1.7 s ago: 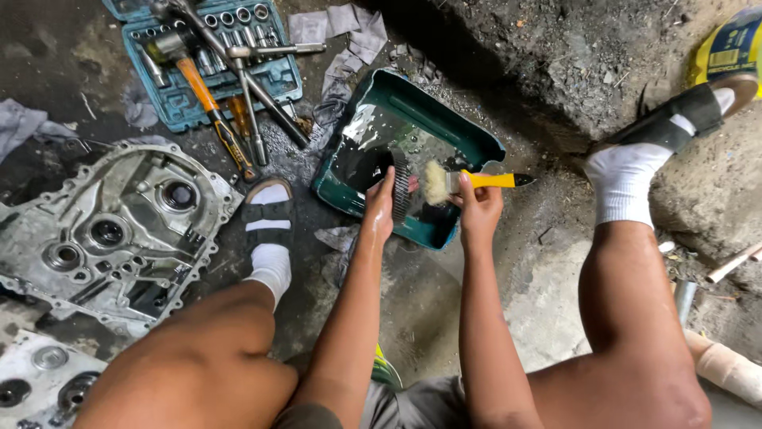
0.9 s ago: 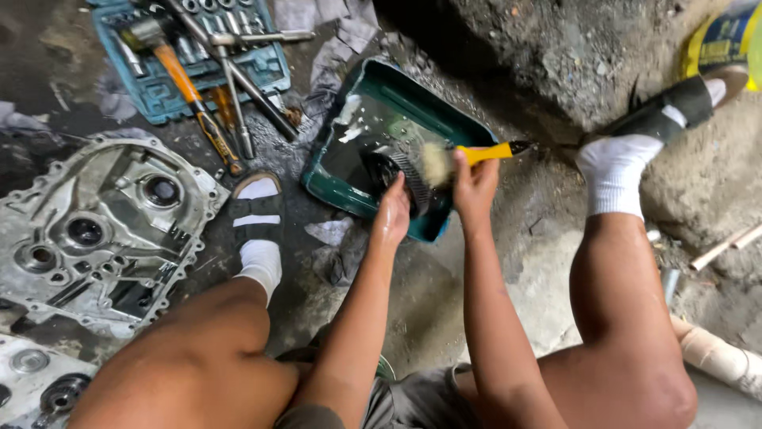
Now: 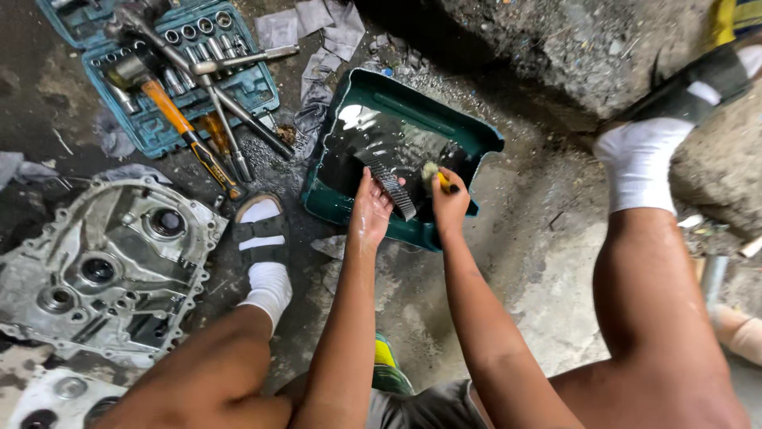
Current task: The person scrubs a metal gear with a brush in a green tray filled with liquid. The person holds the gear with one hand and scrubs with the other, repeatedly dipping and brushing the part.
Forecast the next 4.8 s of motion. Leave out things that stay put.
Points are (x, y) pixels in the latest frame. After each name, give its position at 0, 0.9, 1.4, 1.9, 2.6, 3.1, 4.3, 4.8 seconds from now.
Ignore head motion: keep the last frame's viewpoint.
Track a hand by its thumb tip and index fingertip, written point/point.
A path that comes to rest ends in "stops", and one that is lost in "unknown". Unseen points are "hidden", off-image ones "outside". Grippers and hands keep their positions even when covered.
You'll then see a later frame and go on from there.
yellow-handled paintbrush: (442, 180) (420, 193) (462, 192) (459, 175) (456, 171) (462, 152) stops
left hand: (364, 166)/(388, 166) (372, 176)/(390, 179) (383, 173)/(396, 169) (389, 171)/(401, 162) (401, 174)/(408, 164) (401, 172)/(406, 164) (407, 176)/(406, 169) (414, 184)/(415, 172)
right hand: (433, 167)/(441, 159) (410, 200)/(416, 185) (445, 185)/(446, 175) (442, 172)/(449, 170) (449, 160)/(453, 161) (446, 144)/(451, 149) (449, 142)/(458, 144) (447, 138)/(458, 141)

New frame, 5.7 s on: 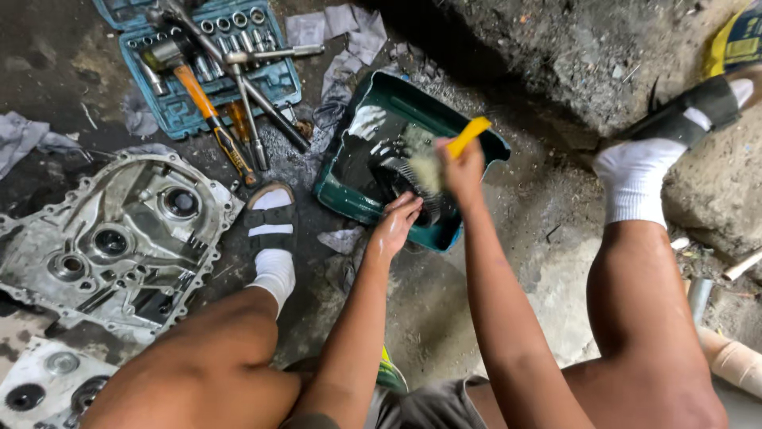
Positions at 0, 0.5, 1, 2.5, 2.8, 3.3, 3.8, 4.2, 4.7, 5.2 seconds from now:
dark metal ring gear: (405, 186) (403, 187) (389, 170) (386, 176) (390, 178) (386, 175) (393, 178) (382, 172) (388, 171) (391, 173)
yellow-handled paintbrush: (454, 148) (474, 154) (476, 175) (446, 161) (454, 161) (450, 169) (471, 161) (453, 173) (462, 163) (465, 168)
left hand: (420, 197)/(424, 185) (415, 194)/(417, 183) (380, 159)/(403, 161) (396, 180)/(402, 172) (396, 177)/(401, 172) (399, 173)/(402, 168) (398, 170)/(403, 165) (391, 168)/(402, 164) (390, 163)/(398, 156) (400, 169)/(402, 160)
right hand: (438, 137)/(448, 137) (457, 147)/(464, 150) (471, 166)/(475, 161) (434, 160)/(449, 150) (439, 159)/(457, 154) (446, 164)/(461, 153) (450, 162)/(464, 157) (445, 170)/(454, 156) (442, 164)/(450, 153) (453, 165)/(463, 153)

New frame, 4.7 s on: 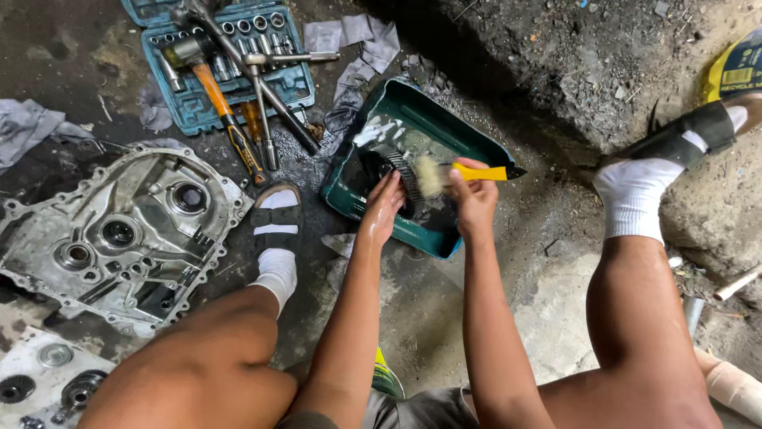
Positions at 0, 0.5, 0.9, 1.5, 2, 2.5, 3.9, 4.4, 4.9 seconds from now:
dark metal ring gear: (393, 179) (396, 181) (396, 187) (399, 185) (396, 188) (405, 186) stops
yellow-handled paintbrush: (467, 174) (470, 179) (456, 177) (467, 175) (457, 180) (481, 171) (471, 159) (462, 149) (458, 182)
left hand: (396, 171)/(403, 164) (405, 177)/(408, 169) (394, 177)/(412, 175) (401, 173)/(417, 170) (401, 174)/(416, 171) (403, 177)/(415, 171) (408, 181)/(415, 173) (412, 184)/(416, 177) (396, 176)/(416, 185)
right hand: (447, 174)/(455, 163) (457, 175)/(468, 164) (443, 177)/(450, 168) (451, 172)/(463, 167) (452, 177)/(464, 172) (462, 168)/(475, 164) (450, 160)/(463, 156) (438, 154)/(452, 147) (451, 179)/(457, 169)

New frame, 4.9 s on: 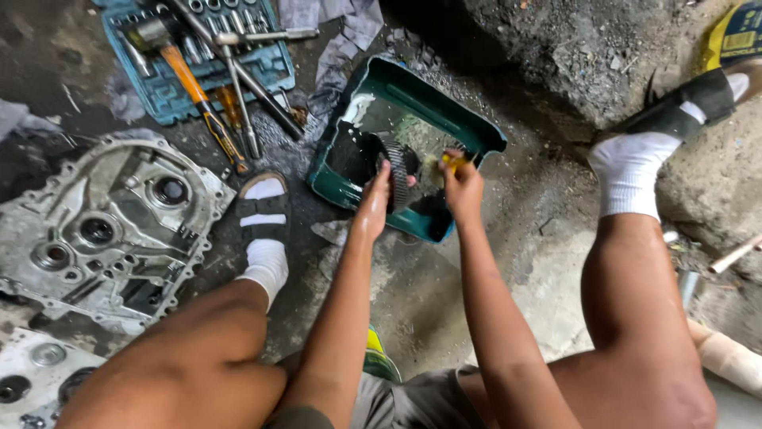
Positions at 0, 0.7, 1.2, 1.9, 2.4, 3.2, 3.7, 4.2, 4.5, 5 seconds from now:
dark metal ring gear: (394, 172) (360, 155) (349, 163) (346, 169) (360, 172) stops
yellow-handled paintbrush: (450, 163) (427, 202) (416, 197) (418, 193) (427, 175) (406, 159) (409, 163) (387, 196) (405, 167) (428, 205)
left hand: (385, 159)/(406, 167) (362, 134)/(371, 153) (349, 147)/(347, 144) (326, 144)/(334, 150) (340, 158)/(350, 165) (340, 160)/(353, 170) (347, 151)/(357, 160) (341, 156)/(350, 159) stops
right hand: (442, 160)/(448, 150) (413, 192)/(416, 183) (414, 178)/(415, 173) (414, 182)/(426, 169) (419, 172)/(426, 164) (394, 151)/(397, 146) (400, 153)/(399, 151) (382, 203)/(377, 188) (401, 170)/(398, 157) (419, 203)/(422, 187)

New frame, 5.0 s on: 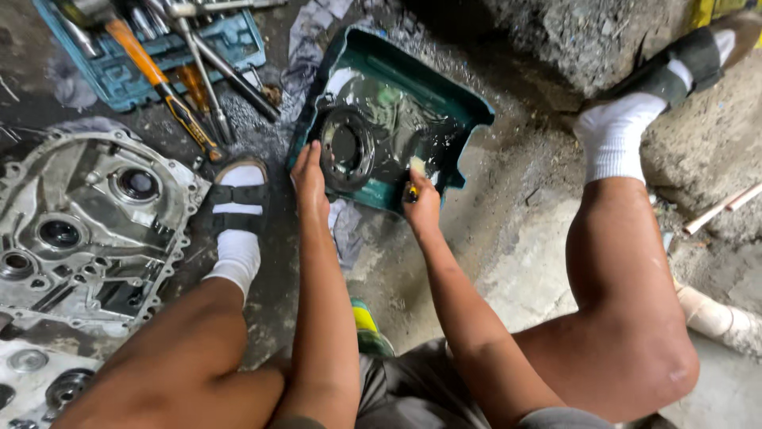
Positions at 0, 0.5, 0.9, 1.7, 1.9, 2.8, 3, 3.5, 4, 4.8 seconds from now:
yellow-handled paintbrush: (414, 182) (375, 170) (364, 172) (367, 135) (387, 116) (420, 165) (417, 162) (420, 151) (411, 145) (390, 123)
right hand: (405, 180)/(407, 163) (378, 167)/(373, 157) (357, 164)/(353, 154) (357, 119)/(353, 109) (375, 103)/(375, 92) (409, 159)/(415, 147) (413, 159)/(417, 151) (413, 139)/(420, 131) (403, 138)/(411, 131) (376, 106)/(386, 99)

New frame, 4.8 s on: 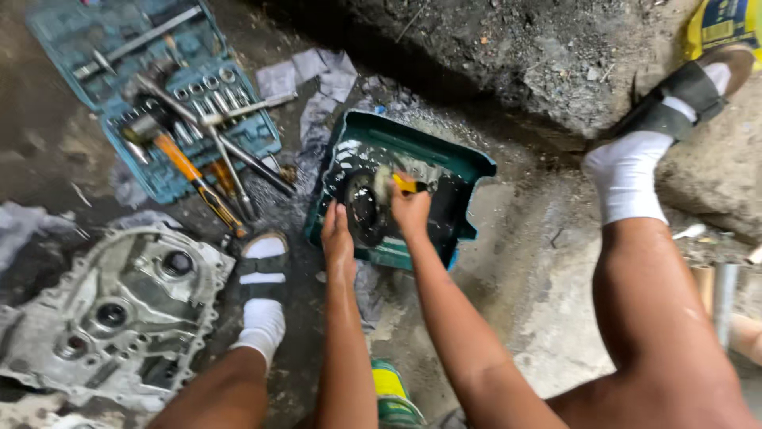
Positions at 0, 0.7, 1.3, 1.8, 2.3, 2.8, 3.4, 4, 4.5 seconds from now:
dark metal ring gear: (363, 207) (366, 207) (375, 203) (372, 205) (363, 223) (371, 214) (380, 213) stops
yellow-handled paintbrush: (400, 184) (397, 182) (421, 193) (438, 211) (439, 206) (439, 209) (440, 194) (441, 186) (421, 190)
left hand: (340, 201)/(339, 194) (340, 202)/(337, 197) (366, 195)/(361, 187) (360, 192)/(371, 194) (334, 187)/(358, 192) (352, 187)/(374, 188) (364, 198)/(388, 191) (374, 195)/(399, 189) (374, 194)/(403, 194)
right hand: (385, 170)/(394, 162) (387, 180)/(387, 167) (407, 178)/(411, 169) (424, 209)/(423, 199) (430, 207)/(434, 193) (420, 208)/(422, 195) (425, 204)/(424, 194) (428, 196)/(430, 188) (418, 193)/(420, 187)

